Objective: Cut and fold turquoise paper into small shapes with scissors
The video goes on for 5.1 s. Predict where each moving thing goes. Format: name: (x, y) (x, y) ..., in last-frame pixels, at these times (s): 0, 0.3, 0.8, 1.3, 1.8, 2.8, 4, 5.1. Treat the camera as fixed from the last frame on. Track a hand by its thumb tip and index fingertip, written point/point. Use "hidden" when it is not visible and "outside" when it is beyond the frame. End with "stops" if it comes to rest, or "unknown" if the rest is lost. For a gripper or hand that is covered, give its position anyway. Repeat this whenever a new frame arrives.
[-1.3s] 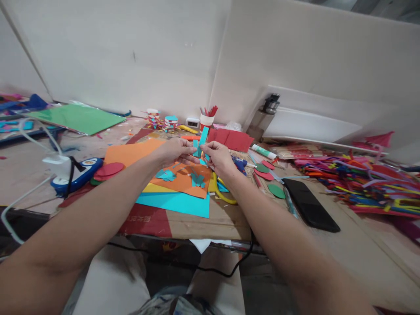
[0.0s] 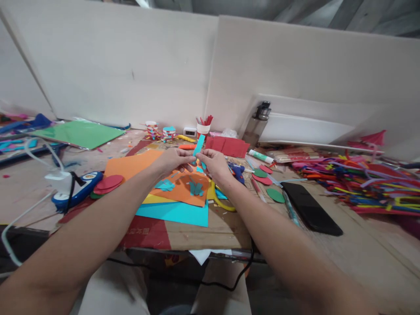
turquoise paper strip: (199, 146) (198, 147) (199, 148) (199, 148) (196, 148) (184, 151) (193, 147) (197, 153)
left hand: (198, 160)/(195, 163) (197, 160)/(193, 163) (192, 150)/(194, 160) (198, 160)/(193, 163) (195, 163)/(194, 161) (182, 161)/(184, 155) (192, 159)/(192, 155) (196, 162)/(191, 163)
right hand: (195, 152)/(198, 158) (195, 153)/(197, 158) (195, 153)/(199, 159) (194, 154)/(199, 160) (194, 155)/(196, 160) (203, 157)/(204, 159) (201, 155)/(201, 160) (201, 152)/(204, 158)

